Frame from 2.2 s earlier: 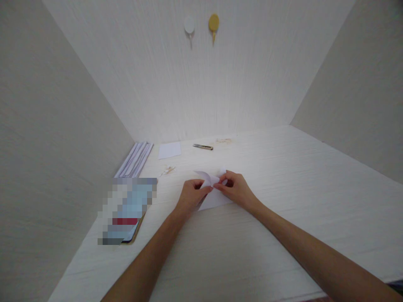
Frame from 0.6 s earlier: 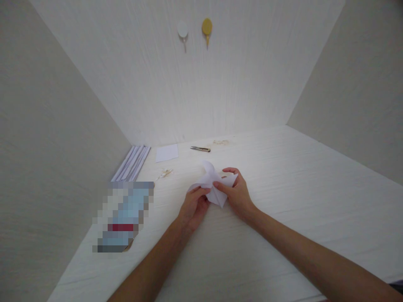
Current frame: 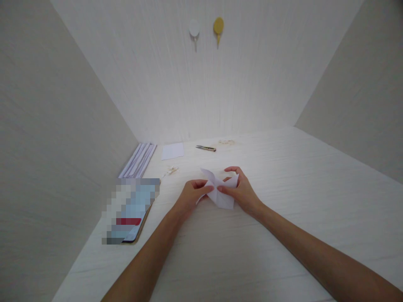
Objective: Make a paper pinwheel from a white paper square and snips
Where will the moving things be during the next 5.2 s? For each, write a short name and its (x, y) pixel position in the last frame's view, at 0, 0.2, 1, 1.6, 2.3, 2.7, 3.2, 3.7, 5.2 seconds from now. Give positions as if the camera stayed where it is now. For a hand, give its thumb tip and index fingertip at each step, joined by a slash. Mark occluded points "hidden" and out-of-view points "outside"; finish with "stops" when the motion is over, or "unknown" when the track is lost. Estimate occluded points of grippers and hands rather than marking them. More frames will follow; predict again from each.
white paper pinwheel: (217, 189) (218, 189) (211, 182) (212, 183) (215, 183) stops
left hand: (215, 188)/(217, 185) (215, 189)/(217, 186) (207, 182)/(207, 179) (210, 184)/(212, 182) (214, 186)/(216, 186) (214, 186)/(216, 187) (215, 185)/(217, 185) (214, 185)/(215, 183) (218, 184)/(218, 184)
right hand: (218, 188)/(226, 172) (218, 188)/(226, 172) (226, 182)/(223, 172) (218, 186)/(220, 189) (217, 185)/(222, 188) (217, 184)/(222, 187) (218, 182)/(221, 187) (219, 183)/(223, 174) (220, 182)/(231, 166)

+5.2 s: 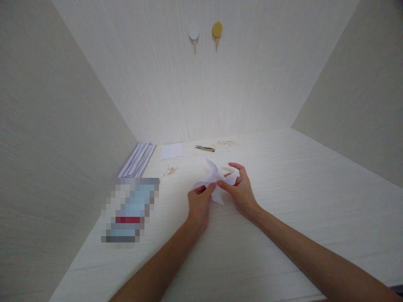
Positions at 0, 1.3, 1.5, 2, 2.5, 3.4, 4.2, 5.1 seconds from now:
white paper pinwheel: (215, 180) (217, 182) (221, 184) (217, 199) (210, 211) (208, 200) (198, 162) (206, 161)
thin wooden toothpick: hidden hidden hidden hidden hidden (181, 161) (214, 158) (211, 164)
left hand: (216, 183)/(216, 183) (216, 184)/(215, 183) (219, 186)/(218, 183) (207, 198)/(210, 192) (204, 201)/(204, 203) (205, 194)/(205, 191) (199, 163)/(198, 166) (204, 164)/(204, 165)
right hand: (218, 181)/(229, 166) (229, 172)/(231, 175) (228, 175)/(229, 177) (213, 170)/(215, 172) (174, 169)/(170, 169) (179, 159)/(177, 159) (217, 159)/(216, 155) (215, 162)/(217, 169)

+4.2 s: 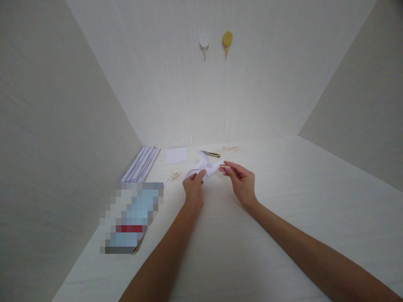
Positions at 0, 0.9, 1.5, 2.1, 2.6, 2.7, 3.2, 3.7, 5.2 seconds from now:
white paper pinwheel: (205, 168) (213, 167) (215, 167) stops
thin wooden toothpick: (222, 165) (219, 170) (219, 171) (219, 171) (219, 170) (219, 170) (218, 172) hidden hidden
left hand: (206, 169)/(205, 172) (211, 171)/(211, 171) (214, 172)/(213, 172) stops
right hand: (226, 166)/(224, 161) (223, 169)/(225, 176) (220, 171)/(223, 178) stops

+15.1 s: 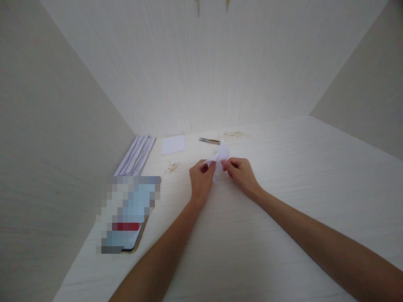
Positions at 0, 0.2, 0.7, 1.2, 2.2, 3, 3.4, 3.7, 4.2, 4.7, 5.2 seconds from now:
left hand: (215, 163)/(217, 165) (215, 163)/(217, 165) (214, 163)/(216, 166) (215, 164)/(216, 166) (215, 164)/(218, 168) (216, 164)/(217, 170) (218, 165)/(216, 177) (215, 164)/(218, 169) (215, 164)/(218, 166) (214, 162)/(218, 168) (215, 163)/(219, 169)

